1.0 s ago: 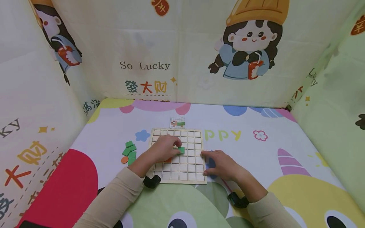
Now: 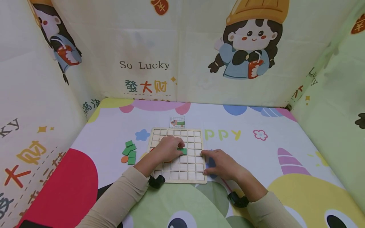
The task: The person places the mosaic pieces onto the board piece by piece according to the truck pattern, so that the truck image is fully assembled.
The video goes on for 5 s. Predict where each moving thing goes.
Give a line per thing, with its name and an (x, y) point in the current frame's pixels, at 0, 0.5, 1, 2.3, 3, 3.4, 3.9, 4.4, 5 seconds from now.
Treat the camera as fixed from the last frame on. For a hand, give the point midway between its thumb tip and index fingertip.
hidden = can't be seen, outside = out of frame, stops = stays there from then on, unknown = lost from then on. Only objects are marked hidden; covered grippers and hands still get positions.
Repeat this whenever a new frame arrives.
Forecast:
green square mosaic tile: (129, 144) (129, 144) (129, 144) (129, 144) (129, 144) (129, 144) (129, 143) (129, 142) (141, 139)
left hand: (183, 151) (184, 152) (183, 151) (161, 143) (135, 143) (129, 143) (127, 143) (128, 142) (140, 140)

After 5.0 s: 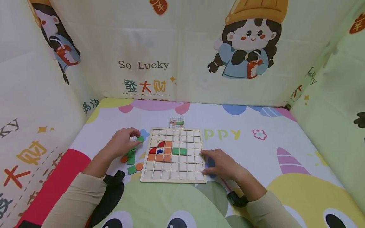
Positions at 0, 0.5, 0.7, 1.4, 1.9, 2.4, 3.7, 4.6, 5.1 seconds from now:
green square mosaic tile: (140, 139) (153, 140) (160, 142) (177, 146) (184, 148) (190, 150) stops
left hand: (139, 140) (152, 141) (159, 143) (177, 147) (184, 149) (191, 151) (192, 152) (179, 147) (157, 144)

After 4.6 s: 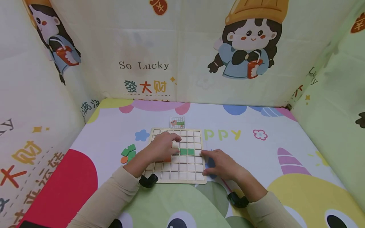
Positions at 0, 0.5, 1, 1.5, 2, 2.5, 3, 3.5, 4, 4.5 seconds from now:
green square mosaic tile: (132, 148) (132, 148) (132, 148) (132, 148) (132, 147) (133, 146) (136, 145) (136, 146) (137, 144) (154, 141)
left hand: (179, 147) (157, 144) (143, 145) (131, 147) (130, 147) (131, 147) (134, 146) (133, 146) (134, 145) (152, 143)

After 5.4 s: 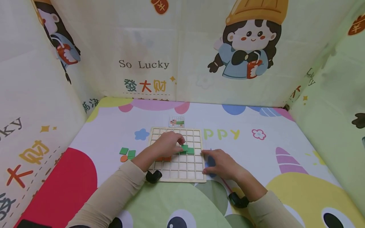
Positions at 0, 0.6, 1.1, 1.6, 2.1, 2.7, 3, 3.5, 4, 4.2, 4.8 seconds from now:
green square mosaic tile: (185, 148) (192, 150) (198, 152) stops
left hand: (183, 149) (192, 150) (197, 152) (198, 152) (198, 152) (198, 151) (195, 149) (179, 140) (157, 140) (152, 141) (136, 143)

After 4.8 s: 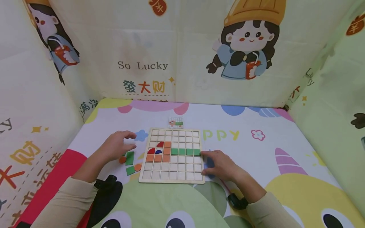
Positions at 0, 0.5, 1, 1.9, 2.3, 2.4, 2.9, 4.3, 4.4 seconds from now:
green square mosaic tile: (122, 152) (122, 152) (123, 152) (125, 149) (131, 149) (133, 149) (148, 149) (187, 159) (189, 159)
left hand: (134, 143) (125, 149) (120, 154) (121, 152) (128, 152) (130, 151) (145, 151) (185, 161) (188, 161)

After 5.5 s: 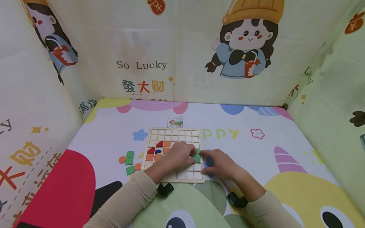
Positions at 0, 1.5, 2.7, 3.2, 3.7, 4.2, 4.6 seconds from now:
left hand: (196, 159) (181, 153) (145, 147) (133, 151) (127, 156) stops

